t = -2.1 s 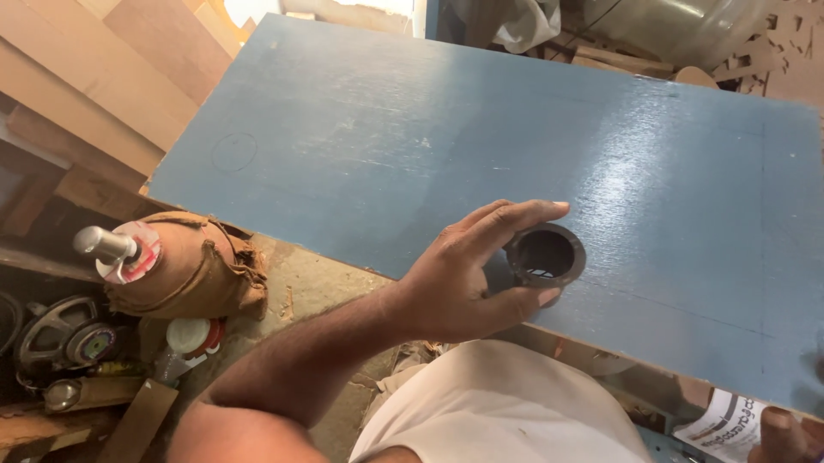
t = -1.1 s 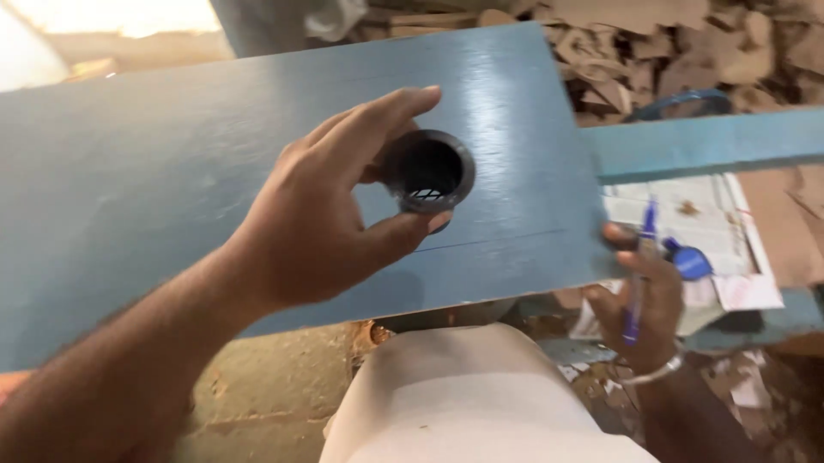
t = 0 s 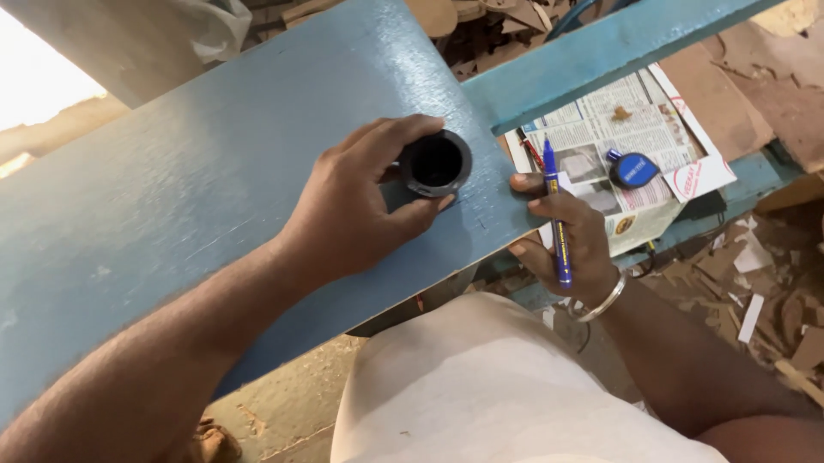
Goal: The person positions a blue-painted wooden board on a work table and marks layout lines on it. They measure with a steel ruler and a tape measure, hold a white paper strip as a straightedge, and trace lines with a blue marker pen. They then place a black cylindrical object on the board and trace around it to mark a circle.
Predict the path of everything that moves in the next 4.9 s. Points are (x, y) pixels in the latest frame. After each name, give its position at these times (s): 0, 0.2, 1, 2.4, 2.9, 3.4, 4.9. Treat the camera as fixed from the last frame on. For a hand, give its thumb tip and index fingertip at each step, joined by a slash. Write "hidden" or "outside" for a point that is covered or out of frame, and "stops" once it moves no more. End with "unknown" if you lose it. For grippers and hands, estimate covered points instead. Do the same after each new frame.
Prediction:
blue marker pen: (556, 212) (555, 211) (553, 220) (577, 230) (574, 242) (564, 241) (520, 233)
right hand: (509, 246)/(534, 202) (509, 249)/(532, 204) (507, 254)/(530, 211) (534, 253)/(539, 204) (534, 244)/(519, 224) (528, 246)/(515, 227) (477, 242)/(471, 224)

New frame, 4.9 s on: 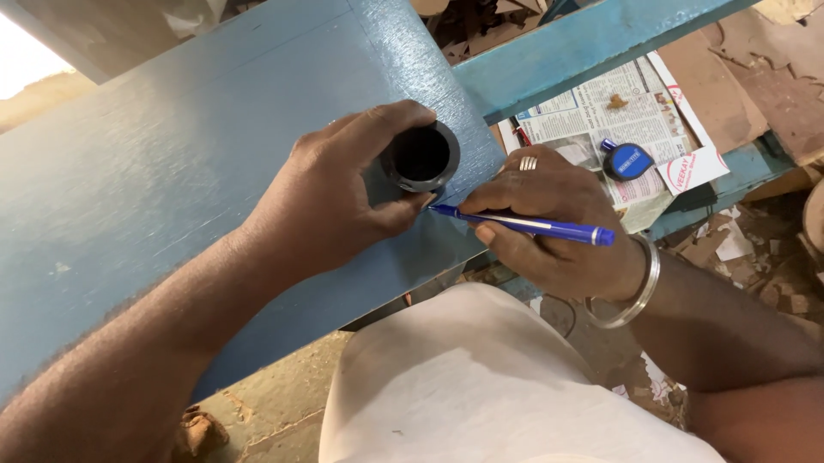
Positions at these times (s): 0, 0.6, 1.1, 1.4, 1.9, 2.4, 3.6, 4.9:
blue marker pen: (521, 223) (519, 225) (541, 202) (542, 193) (542, 182) (540, 165) (509, 69) (532, 117)
left hand: (423, 200)/(428, 117) (421, 199)/(430, 110) (421, 200)/(428, 111) (421, 204)/(429, 114) (421, 203)/(425, 116) (418, 202)/(425, 117) (420, 209)/(428, 120) (414, 216)/(424, 127)
right hand: (476, 231)/(469, 213) (473, 229)/(469, 211) (491, 205)/(487, 199) (492, 199)/(488, 192) (489, 186)/(491, 185) (489, 171)/(487, 169) (462, 112)/(452, 120) (491, 142)/(483, 147)

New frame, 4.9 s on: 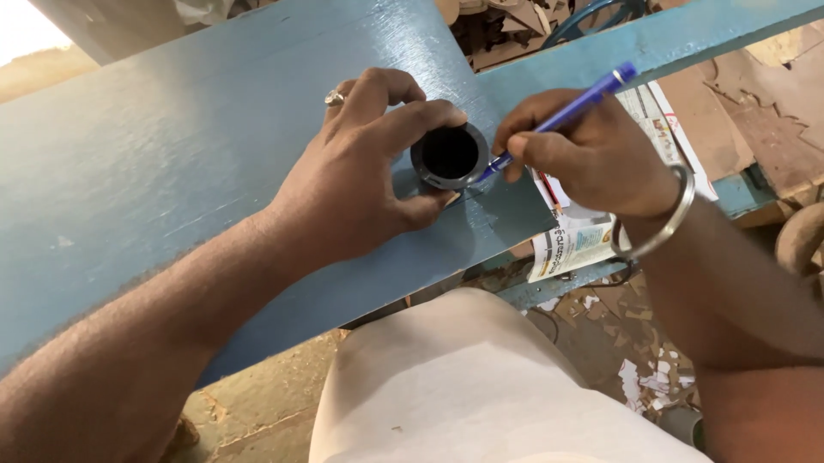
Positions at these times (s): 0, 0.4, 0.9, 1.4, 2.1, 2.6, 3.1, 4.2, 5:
black plastic cylinder: (449, 154) (451, 147) (457, 145) (458, 152) (482, 155) (487, 157) (497, 161) hidden (364, 131)
blue marker pen: (554, 123) (548, 181) (502, 262) (465, 291) (429, 293) (407, 299) (415, 298) outside (337, 79)
left hand: (434, 206)/(456, 120) (439, 196)/(459, 114) (446, 194)/(462, 108) (441, 200)/(462, 114) (448, 192)/(467, 103) (450, 196)/(473, 100) (452, 175)/(475, 105) (391, 143)/(383, 79) (341, 146)/(339, 99)
right hand: (514, 143)/(503, 148) (504, 194)/(496, 193) (467, 248)/(460, 222) (442, 265)/(436, 233) (412, 266)/(415, 231) (396, 264)/(403, 231) (400, 265)/(415, 242) (359, 21)/(372, 27) (377, 142)/(342, 61)

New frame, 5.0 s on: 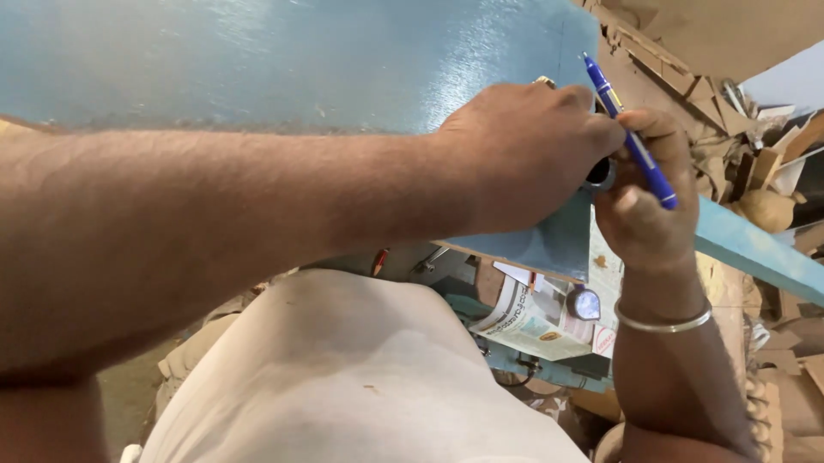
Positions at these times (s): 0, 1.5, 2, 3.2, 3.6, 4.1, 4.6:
black plastic cylinder: (600, 172) (588, 166) (590, 167) (590, 138) (587, 135) (589, 144) (589, 148)
blue marker pen: (628, 131) (619, 133) (619, 133) (615, 134) (617, 134) (608, 135) (592, 150)
left hand: (573, 167)/(593, 138) (546, 178)/(596, 140) (545, 183)/(599, 133) (547, 203)/(564, 175) (552, 209)/(582, 165) (517, 245)/(598, 164) (524, 261)/(604, 160)
right hand: (627, 190)/(626, 121) (594, 191)/(614, 129) (598, 188)/(615, 128) (607, 202)/(607, 131) (608, 204)/(611, 129) (592, 209)/(599, 128) (548, 210)/(579, 138)

